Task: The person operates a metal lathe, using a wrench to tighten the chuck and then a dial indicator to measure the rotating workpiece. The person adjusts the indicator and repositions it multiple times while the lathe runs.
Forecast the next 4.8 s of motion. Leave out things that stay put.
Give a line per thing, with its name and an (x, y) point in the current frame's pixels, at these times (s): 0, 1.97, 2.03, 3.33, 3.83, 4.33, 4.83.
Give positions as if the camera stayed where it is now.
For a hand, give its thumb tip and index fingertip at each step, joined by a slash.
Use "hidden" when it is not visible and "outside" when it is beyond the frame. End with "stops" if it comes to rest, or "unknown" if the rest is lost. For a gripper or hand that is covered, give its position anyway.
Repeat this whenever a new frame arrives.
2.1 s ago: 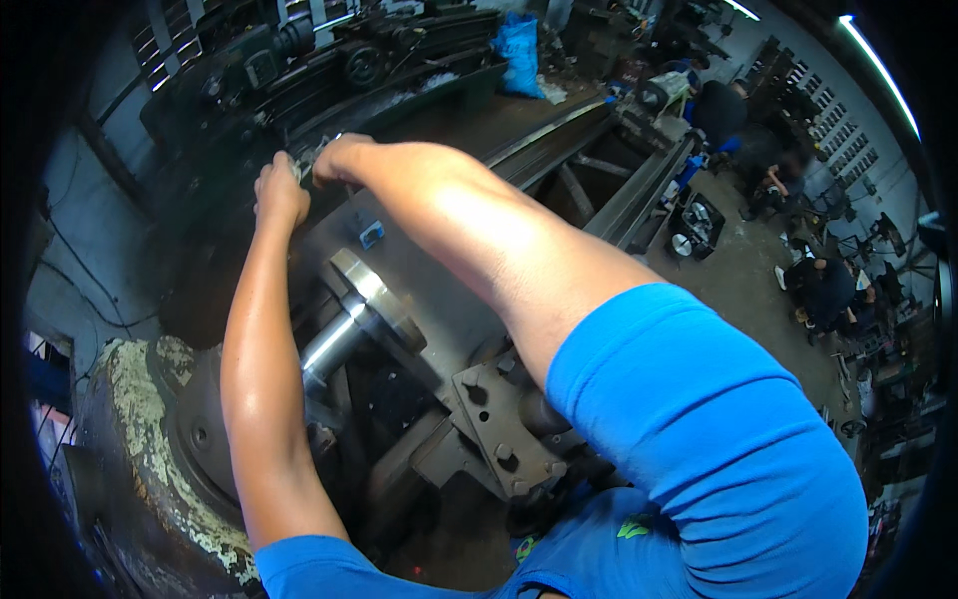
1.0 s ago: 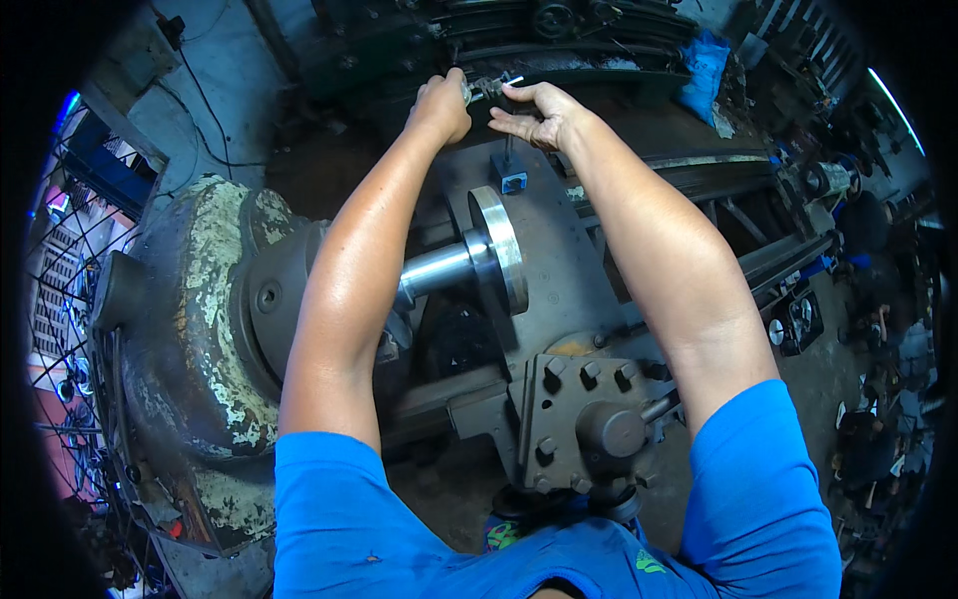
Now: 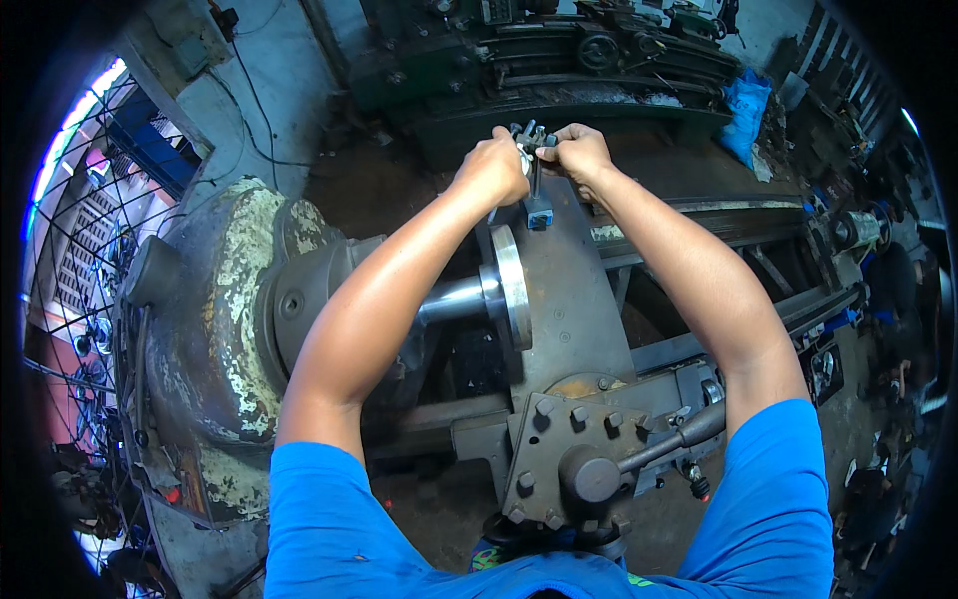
dial indicator on adjustable stand arm: (527, 150) (543, 165) (543, 165) (545, 169) (549, 171) (548, 170) (540, 169)
left hand: (518, 187)/(496, 148) (559, 206)/(493, 136) (560, 206)/(493, 136) (547, 148)/(544, 150) (551, 153)/(546, 158) (558, 158)/(519, 156) (504, 129)/(516, 140)
right hand: (538, 148)/(544, 143) (550, 123)/(547, 123) (548, 121)/(546, 123) (548, 116)/(545, 130) (553, 116)/(557, 136) (552, 109)/(548, 137) (563, 116)/(564, 147)

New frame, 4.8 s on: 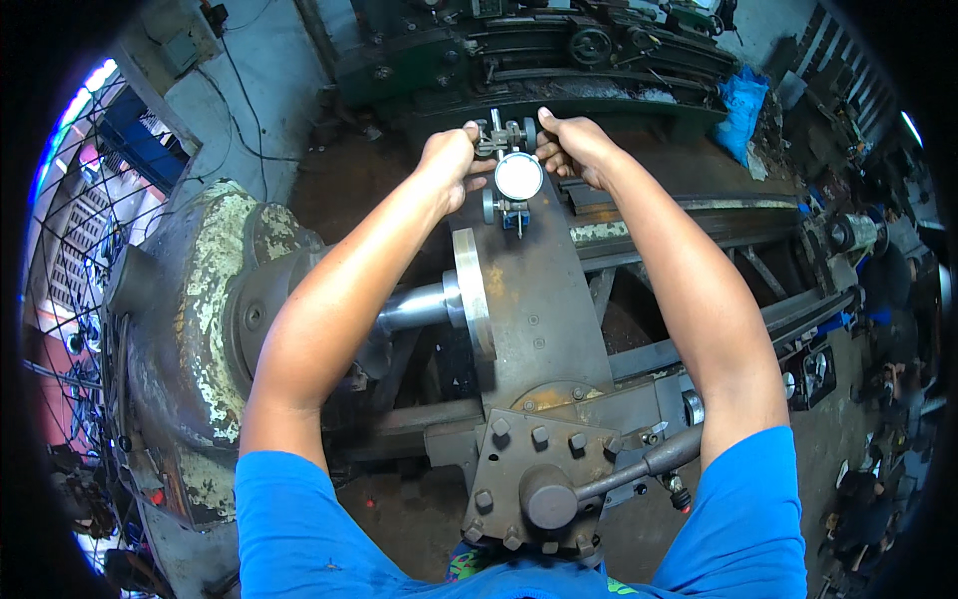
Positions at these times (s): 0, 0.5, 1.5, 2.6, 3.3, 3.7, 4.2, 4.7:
left hand: (476, 127)/(489, 137) (484, 132)/(493, 134) (497, 135)/(508, 141) (482, 123)/(491, 122) (486, 119)/(497, 133) (479, 115)/(489, 122) (490, 122)/(494, 128) (497, 122)/(479, 132)
right hand: (540, 112)/(541, 144) (545, 124)/(542, 156) (519, 173)/(503, 170) (519, 187)/(504, 178) (515, 187)/(499, 183) (511, 185)/(494, 181) (508, 175)/(491, 179) (509, 177)/(491, 180)

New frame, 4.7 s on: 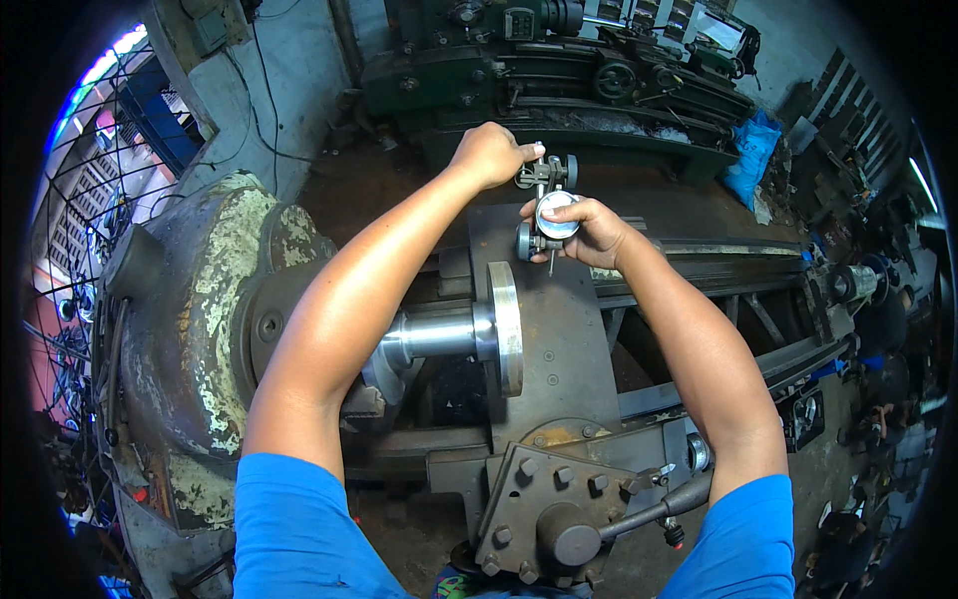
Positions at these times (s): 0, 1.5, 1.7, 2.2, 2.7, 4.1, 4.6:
left hand: (535, 154)/(514, 161) (534, 145)/(529, 144) (534, 148)/(528, 149) (531, 149)/(528, 146) (535, 149)/(526, 143) (535, 146)/(527, 146) (543, 159)/(545, 161)

